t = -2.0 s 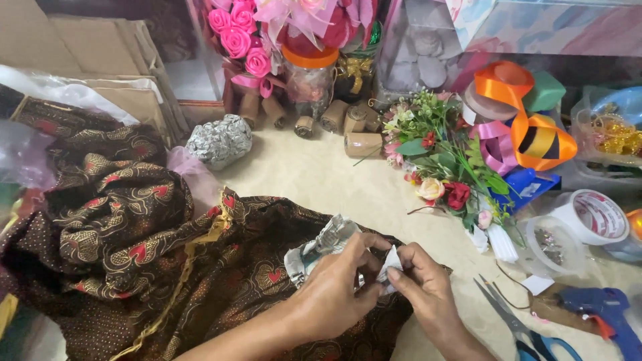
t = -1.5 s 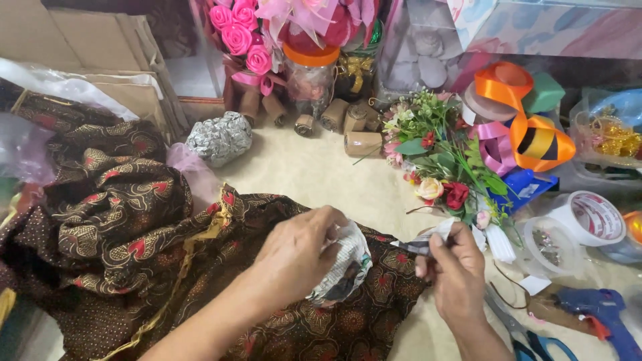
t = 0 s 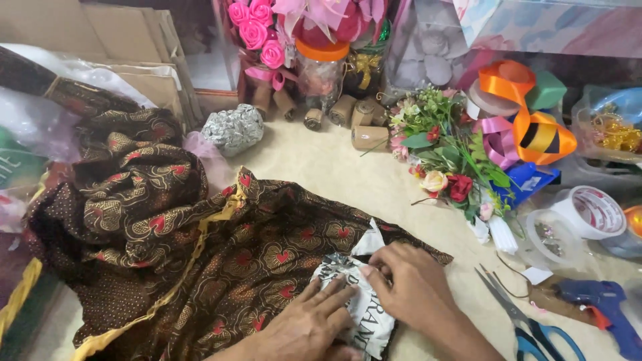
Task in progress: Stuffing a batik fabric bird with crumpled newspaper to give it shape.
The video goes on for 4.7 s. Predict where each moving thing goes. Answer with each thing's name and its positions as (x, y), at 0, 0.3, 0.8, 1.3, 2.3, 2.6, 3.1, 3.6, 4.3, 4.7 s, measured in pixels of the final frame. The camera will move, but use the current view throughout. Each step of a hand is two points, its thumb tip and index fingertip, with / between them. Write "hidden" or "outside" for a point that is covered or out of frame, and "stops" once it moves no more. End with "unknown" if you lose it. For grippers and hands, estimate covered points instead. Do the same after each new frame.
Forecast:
printed newspaper sheet: (359, 301) (347, 300) (360, 291) (356, 306) (361, 270) (352, 270) (340, 311) (332, 313) (330, 293) (338, 299)
left hand: (358, 358)/(348, 323) (337, 273)/(331, 246) (342, 279)/(319, 293) (344, 297)/(318, 304) (312, 248)/(306, 258) (299, 282)/(293, 278) outside/(293, 347) (317, 304)/(301, 264) (316, 307)/(301, 246) (311, 304)/(303, 242)
right hand: (363, 269)/(370, 268) (364, 269)/(370, 273) (393, 251)/(401, 254) (367, 285)/(358, 259) (419, 241)/(410, 248) (428, 269)/(416, 262) (394, 348)/(391, 336) (364, 328)/(354, 314) (334, 336)/(331, 283) (423, 329)/(410, 306)

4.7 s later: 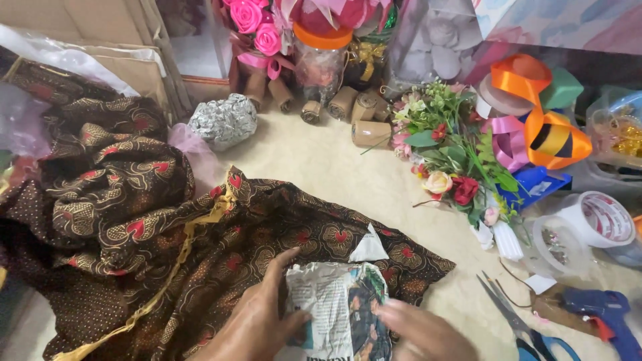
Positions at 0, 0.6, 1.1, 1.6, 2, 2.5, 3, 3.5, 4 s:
printed newspaper sheet: (335, 313) (322, 315) (324, 318) (322, 320) (320, 323) (334, 326) (353, 329) (353, 273) (349, 286)
left hand: (306, 317)/(298, 250) (288, 311)/(303, 294) (276, 313)/(301, 282) (276, 319)/(292, 270) (221, 359)/(230, 309) (313, 314)/(330, 282) (340, 303)/(339, 288) (336, 263)/(335, 258) (318, 275)/(321, 274)
right hand: (423, 340)/(409, 315) (331, 348)/(326, 290) (333, 352)/(326, 293) (333, 354)/(328, 297) (336, 360)/(327, 297) (378, 290)/(392, 289) (419, 284)/(399, 278) (372, 277)/(387, 267) (380, 275)/(369, 262)

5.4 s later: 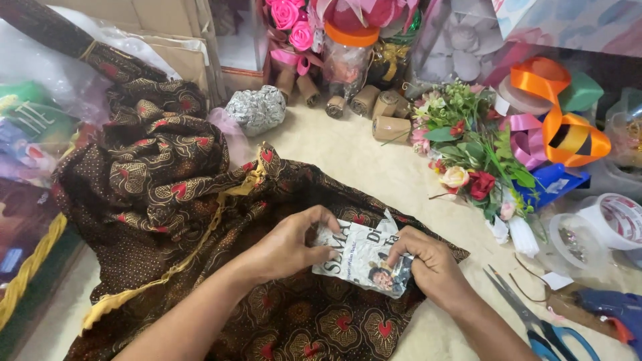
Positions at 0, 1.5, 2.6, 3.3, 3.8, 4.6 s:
printed newspaper sheet: (363, 257) (353, 274) (382, 235) (375, 248) (366, 270) (367, 247)
left hand: (336, 257)/(337, 239) (321, 274)/(341, 245) (359, 248)/(351, 241) (354, 243)/(352, 246) (340, 237)/(356, 237) (349, 253)/(360, 225)
right hand: (421, 266)/(392, 267) (361, 337)/(351, 280) (415, 285)/(382, 272) (378, 257)/(369, 249) (376, 259)/(363, 253) (409, 235)/(382, 228)

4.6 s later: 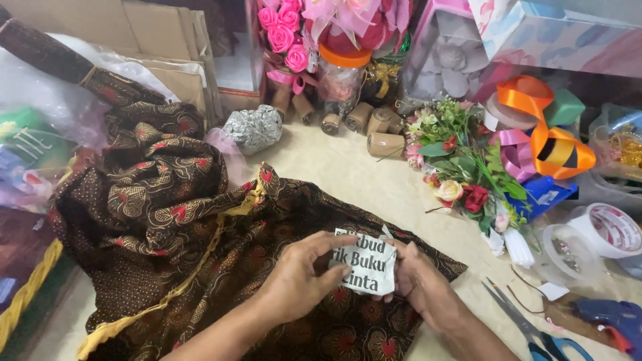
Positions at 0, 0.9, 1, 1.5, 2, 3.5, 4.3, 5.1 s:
printed newspaper sheet: (365, 264) (353, 306) (353, 307) (364, 310) (365, 306) (362, 277) (363, 271) (378, 331)
small white newspaper scrap: (386, 232) (386, 232) (386, 232) (386, 232) (381, 245) (370, 281) (414, 252) (387, 299)
left hand: (348, 271)/(357, 242) (349, 309)/(367, 281) (349, 308)/(366, 280) (336, 308)/(367, 277) (342, 314)/(367, 278) (350, 275)/(356, 237) (345, 273)/(344, 258) (363, 309)/(369, 286)
right hand: (406, 251)/(379, 243) outside/(356, 309) outside/(353, 309) (395, 300)/(380, 275) (398, 247)/(379, 223) (380, 290)/(380, 292) (418, 263)/(413, 263) (389, 302)/(393, 306)

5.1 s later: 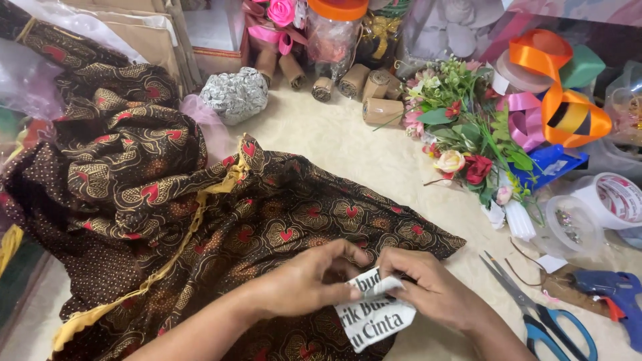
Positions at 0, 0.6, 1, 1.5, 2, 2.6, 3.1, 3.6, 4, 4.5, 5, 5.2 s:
printed newspaper sheet: (374, 313) (363, 251) (358, 265) stops
small white newspaper scrap: (385, 287) (376, 260) (364, 267) (376, 264) (360, 266) hidden hidden hidden hidden hidden hidden hidden
left hand: (359, 291)/(365, 266) (346, 273)/(359, 250) (342, 293)/(351, 251) (348, 282)/(366, 278) (353, 271)/(355, 266) (350, 270)/(353, 263) (346, 270)/(358, 264) (345, 266)/(358, 257) (353, 268)/(355, 260) (352, 268)/(358, 251) (353, 275)/(357, 252) (352, 276)/(357, 251)
right hand: (386, 282)/(391, 287) (390, 265)/(385, 267) (373, 269)/(377, 276) (376, 270)/(377, 276) (372, 270)/(373, 272) (367, 299)/(358, 271) (373, 308)/(363, 282) (378, 301)/(366, 276) (378, 302)/(364, 277) (379, 300)/(366, 279) (376, 300)/(369, 281) (368, 302)/(368, 285)

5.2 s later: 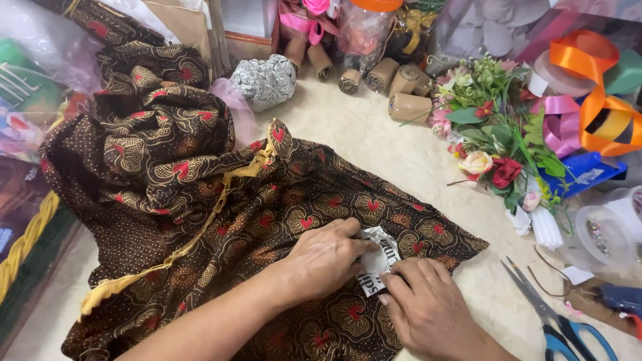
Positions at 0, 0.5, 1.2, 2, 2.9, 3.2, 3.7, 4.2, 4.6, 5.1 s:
printed newspaper sheet: (377, 259) (376, 253) (372, 243) (378, 250) (370, 247) (372, 246) (374, 245) stops
left hand: (368, 269)/(375, 245) (364, 263)/(374, 246) (372, 265)/(373, 247) (366, 273)/(374, 247) (350, 250)/(343, 235) (346, 245)/(353, 235) (358, 252)/(358, 232) (362, 261)/(371, 242) (366, 262)/(372, 254) (365, 266)/(363, 271)
right hand: (383, 296)/(384, 279) (379, 285)/(381, 278) (375, 272)/(381, 265) (391, 302)/(372, 265) (385, 291)/(364, 264) (378, 289)/(363, 262) (375, 289)/(363, 260) (376, 290)/(368, 267) (378, 289)/(370, 269) (380, 285)/(379, 260)

